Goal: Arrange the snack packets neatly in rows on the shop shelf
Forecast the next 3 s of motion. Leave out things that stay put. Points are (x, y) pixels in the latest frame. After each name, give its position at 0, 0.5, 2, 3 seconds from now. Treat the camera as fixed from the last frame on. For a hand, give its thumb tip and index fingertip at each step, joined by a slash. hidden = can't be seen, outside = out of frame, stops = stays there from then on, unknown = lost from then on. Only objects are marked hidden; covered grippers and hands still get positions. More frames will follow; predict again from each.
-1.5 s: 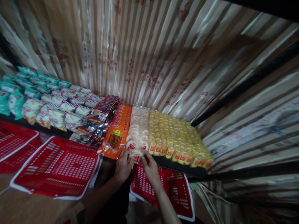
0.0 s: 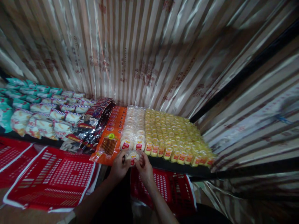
round white cake packet with red label: (132, 158) (141, 156) (138, 150) (137, 144)
left hand: (129, 159)/(130, 152) (127, 157)/(131, 148) (132, 151)/(129, 147) (129, 151)/(132, 149)
right hand: (136, 159)/(138, 151) (146, 157)/(149, 152) (138, 155)/(140, 146) (136, 148)/(135, 142)

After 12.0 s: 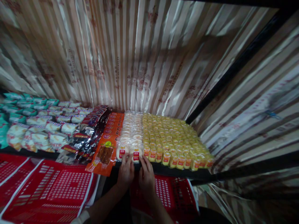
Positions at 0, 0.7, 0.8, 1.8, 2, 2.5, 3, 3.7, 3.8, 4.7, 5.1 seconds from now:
left hand: (131, 162)/(133, 154) (132, 162)/(135, 155) (133, 163)/(135, 156) (136, 170)/(142, 164) (151, 175)/(157, 169) (169, 175)/(175, 169) (175, 177)/(182, 169) (179, 178)/(185, 169) (179, 179)/(184, 171) (159, 181)/(161, 171) (111, 167)/(116, 158)
right hand: (143, 168)/(140, 157) (150, 168)/(147, 158) (154, 169)/(152, 158) (168, 167)/(171, 157) (174, 171)/(179, 160) (180, 171)/(181, 160) (199, 179)/(199, 166) (202, 180)/(201, 167) (205, 180)/(205, 167) (183, 181)/(181, 170) (151, 180)/(147, 170)

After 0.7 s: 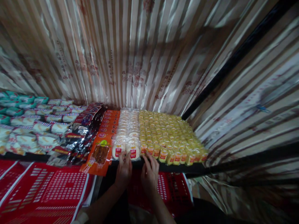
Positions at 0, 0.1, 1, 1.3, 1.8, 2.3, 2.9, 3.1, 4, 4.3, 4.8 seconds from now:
left hand: (129, 161)/(131, 153) (129, 161)/(132, 154) (133, 168)/(139, 161) (148, 172)/(154, 166) (165, 171)/(171, 165) (171, 173)/(178, 165) (175, 173)/(180, 164) (175, 175)/(180, 166) (156, 178)/(158, 168) (107, 167)/(112, 157) (102, 164)/(104, 151)
right hand: (146, 166)/(143, 155) (151, 166)/(149, 156) (164, 164)/(168, 154) (171, 167)/(176, 157) (177, 167)/(177, 156) (194, 173)/(194, 161) (197, 174)/(196, 162) (200, 174)/(200, 162) (179, 177)/(177, 166) (147, 177)/(144, 168) (121, 171)/(113, 162)

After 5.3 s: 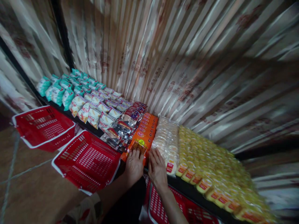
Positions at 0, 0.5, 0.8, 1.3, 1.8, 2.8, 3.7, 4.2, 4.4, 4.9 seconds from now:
left hand: (142, 159)/(143, 153) (143, 154)/(144, 144) (146, 154)/(146, 143) (146, 155)/(145, 143) (144, 154)/(144, 144) (144, 153)/(144, 143) (146, 154)/(146, 144) stops
right hand: (150, 161)/(147, 151) (142, 145)/(142, 140) (141, 139)/(142, 134) (139, 138)/(145, 131) (141, 131)/(146, 125) (142, 128)/(145, 123) (142, 125)/(144, 121) (146, 125)/(147, 120) (151, 139)/(148, 134) outside/(182, 217)

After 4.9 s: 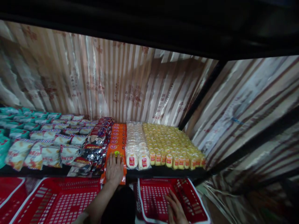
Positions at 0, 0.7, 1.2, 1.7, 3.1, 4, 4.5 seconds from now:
left hand: (120, 162)/(119, 155) (127, 162)/(126, 154) (130, 158)/(129, 150) (140, 165)/(141, 156) (142, 163)/(140, 155) (140, 162)/(141, 155) (140, 161)/(141, 153)
right hand: (167, 205)/(164, 198) (145, 180)/(141, 172) (151, 158)/(147, 154) (144, 147)/(143, 148) stops

